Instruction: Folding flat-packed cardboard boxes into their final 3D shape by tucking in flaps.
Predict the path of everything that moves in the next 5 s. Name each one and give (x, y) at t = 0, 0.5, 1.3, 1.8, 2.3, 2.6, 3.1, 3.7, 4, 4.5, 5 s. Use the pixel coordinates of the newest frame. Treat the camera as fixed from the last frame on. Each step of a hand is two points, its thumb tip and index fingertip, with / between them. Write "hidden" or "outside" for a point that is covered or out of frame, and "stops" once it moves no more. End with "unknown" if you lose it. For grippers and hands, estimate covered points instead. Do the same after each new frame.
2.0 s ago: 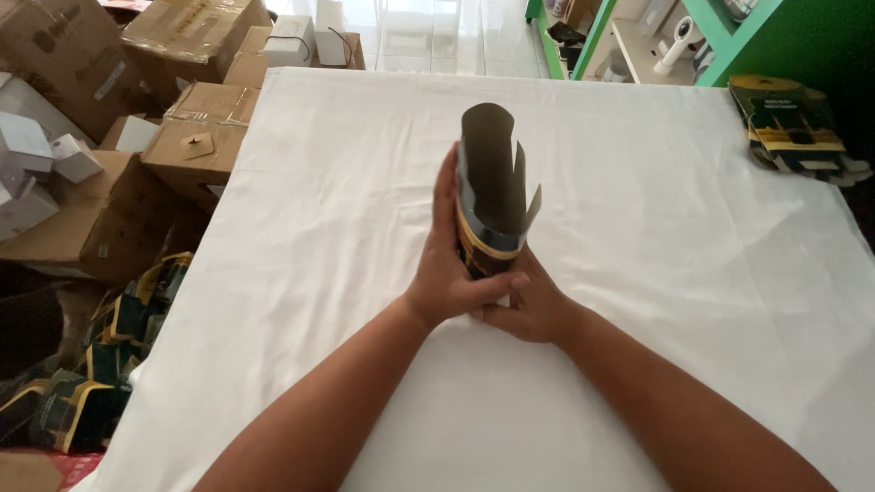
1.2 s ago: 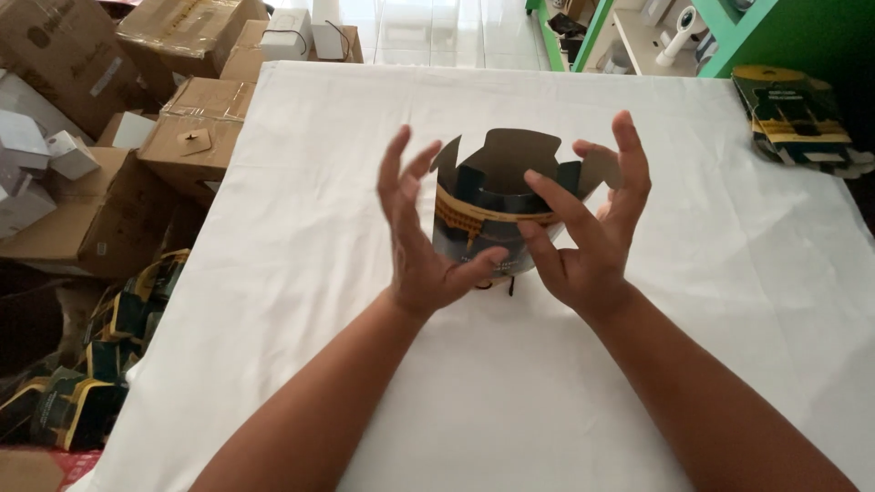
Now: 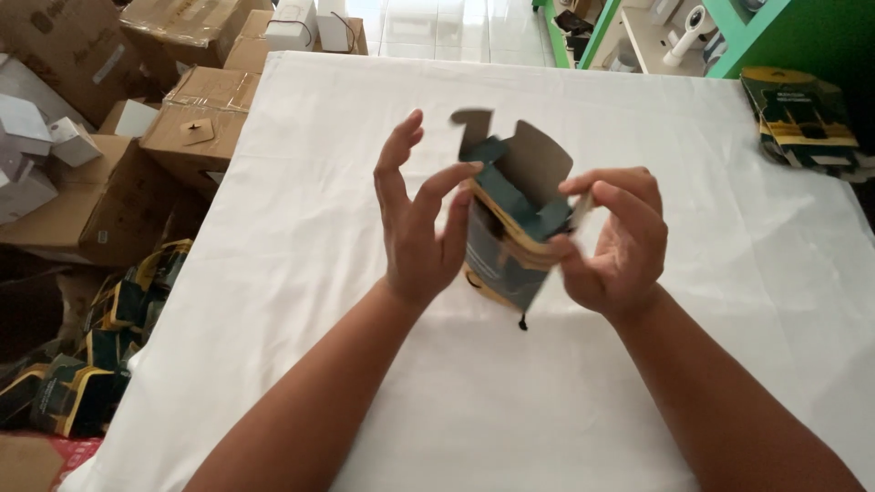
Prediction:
green and gold cardboard gift box: (514, 223) (519, 213) (523, 212) (526, 210) (522, 199) (498, 197) (531, 205) (531, 207) (520, 208) (520, 196) (536, 192)
left hand: (463, 195)/(479, 171) (517, 255)/(514, 197) (501, 250)/(518, 225) (496, 246)/(472, 169) (497, 210)/(460, 154) (543, 269)/(547, 241) (518, 275)/(537, 243) (516, 252)/(527, 213) (517, 254)/(522, 221) (531, 264)/(510, 205) (477, 207)/(486, 197)
right hand: (546, 248)/(596, 183) (536, 250)/(563, 197) (524, 247)/(515, 229) (515, 265)/(560, 229) (565, 205)/(569, 191) (540, 225)/(535, 211) (542, 247)/(550, 228) (549, 227)/(562, 217) (541, 239)/(534, 222) (540, 257)/(530, 221) (519, 205)/(544, 181)

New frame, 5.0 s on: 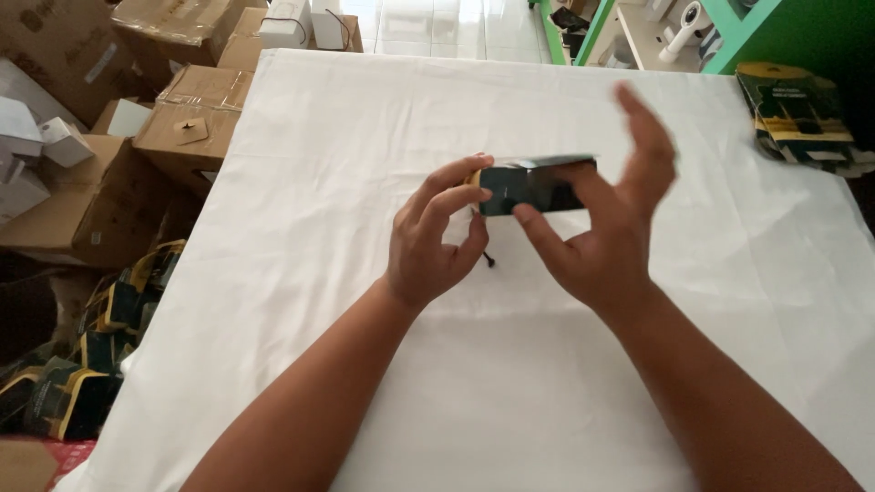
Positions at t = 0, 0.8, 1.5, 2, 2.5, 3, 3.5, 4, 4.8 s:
green and gold cardboard gift box: (533, 189) (533, 197) (518, 206) (503, 199) (498, 201) (492, 199) (501, 180) (508, 186) (535, 227)
left hand: (474, 205)/(483, 194) (505, 219)/(498, 202) (516, 230)/(518, 197) (500, 217)/(506, 205) (504, 208)/(505, 206) (492, 203)/(492, 206) (473, 205)/(458, 159) (479, 201)/(453, 150) (524, 296)/(534, 241)
right hand: (517, 202)/(542, 177) (529, 193)/(540, 210) (529, 209)/(515, 200) (532, 198)/(529, 181) (527, 198)/(514, 182) (519, 219)/(534, 201) (534, 209)/(555, 173) (525, 217)/(550, 163) (572, 182)/(565, 177)

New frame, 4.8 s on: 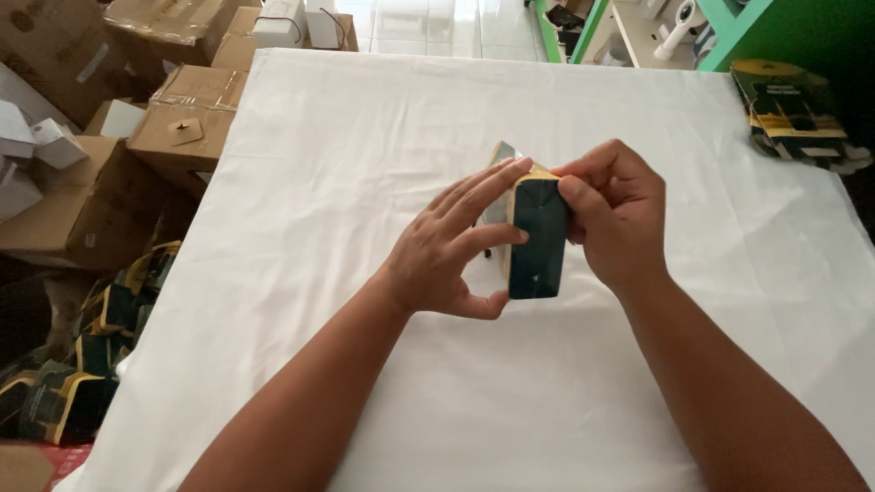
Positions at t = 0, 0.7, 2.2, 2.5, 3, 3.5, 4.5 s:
green and gold cardboard gift box: (530, 225) (510, 207) (507, 207) (509, 209) (500, 186) stops
left hand: (520, 295)/(530, 240) (507, 268)/(501, 213) (514, 263)/(508, 227) (514, 263)/(511, 228) (515, 230)/(493, 200) (484, 201)/(450, 139) (477, 205)/(468, 172)
right hand: (567, 180)/(560, 175) (523, 221)/(512, 166) (527, 193)/(534, 182) (530, 193)/(535, 182) (484, 229)/(538, 138) (515, 214)/(566, 145) (521, 215)/(548, 182)

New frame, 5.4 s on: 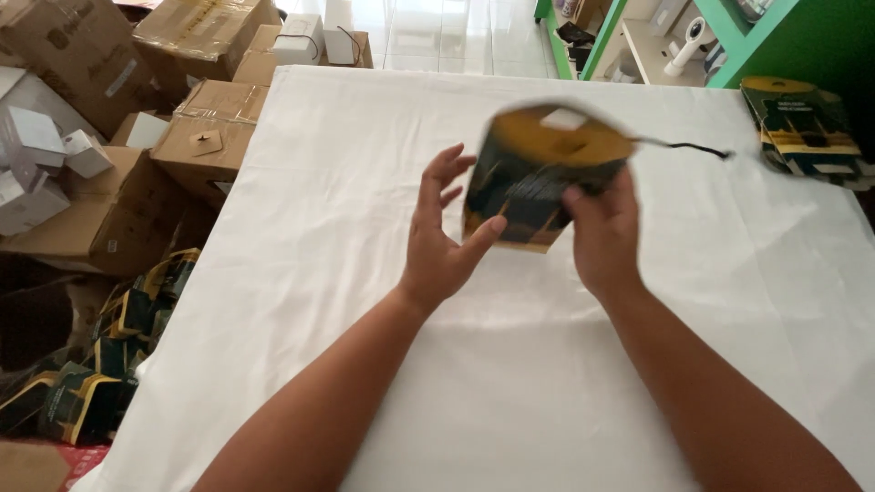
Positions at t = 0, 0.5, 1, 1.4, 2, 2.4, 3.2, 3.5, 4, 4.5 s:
green and gold cardboard gift box: (543, 178) (504, 208) (514, 221) (517, 221) (505, 217) (507, 222) (505, 219) (507, 219) (485, 203) (509, 228)
left hand: (511, 223)/(459, 149) (530, 262)/(465, 158) (531, 261)/(490, 176) (530, 260)/(489, 183) (504, 234)/(483, 185) (491, 220)/(487, 187) (493, 218)/(466, 202) (491, 214)/(465, 198) (502, 268)/(482, 161) (495, 208)/(477, 175)
right hand: (567, 191)/(593, 151) (617, 204)/(539, 189) (540, 189)/(566, 209) (549, 195)/(572, 195) (540, 205)/(537, 183) (530, 223)/(532, 197) (542, 212)/(575, 192) (543, 209)/(577, 194) (530, 254)/(541, 180) (559, 195)/(553, 178)

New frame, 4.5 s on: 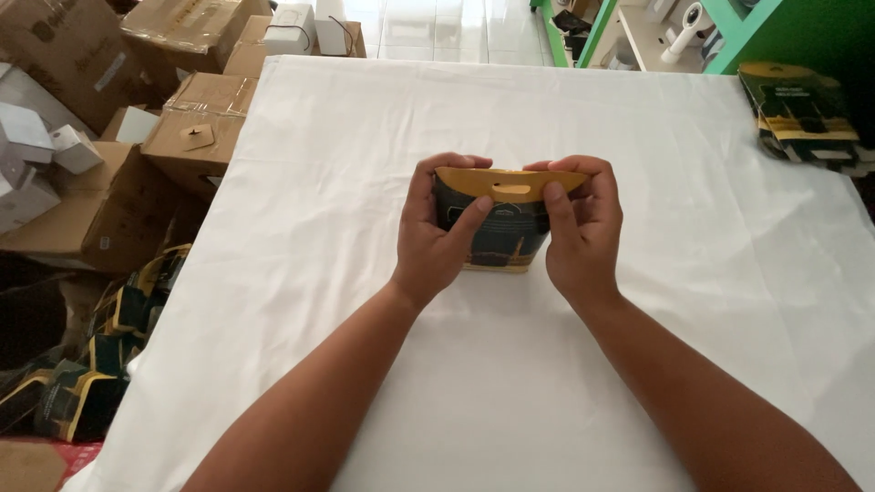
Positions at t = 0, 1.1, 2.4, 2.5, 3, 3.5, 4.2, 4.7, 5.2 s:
green and gold cardboard gift box: (503, 219) (509, 212) (502, 223) (503, 224) (503, 232) (510, 245) (522, 238) (495, 205) (507, 164)
left hand: (488, 198)/(470, 165) (491, 201)/(482, 179) (513, 225)/(492, 191) (508, 223)/(487, 194) (517, 231)/(499, 199) (518, 253)/(502, 199) (511, 236)/(494, 186) (482, 186)/(422, 157) (517, 227)/(474, 159)
right hand: (553, 184)/(547, 167) (533, 195)/(529, 195) (544, 175)/(515, 183) (537, 180)/(530, 162) (516, 212)/(521, 210) (546, 199)/(525, 166) (622, 143)/(607, 141) (547, 193)/(524, 187) (520, 204)/(524, 174)

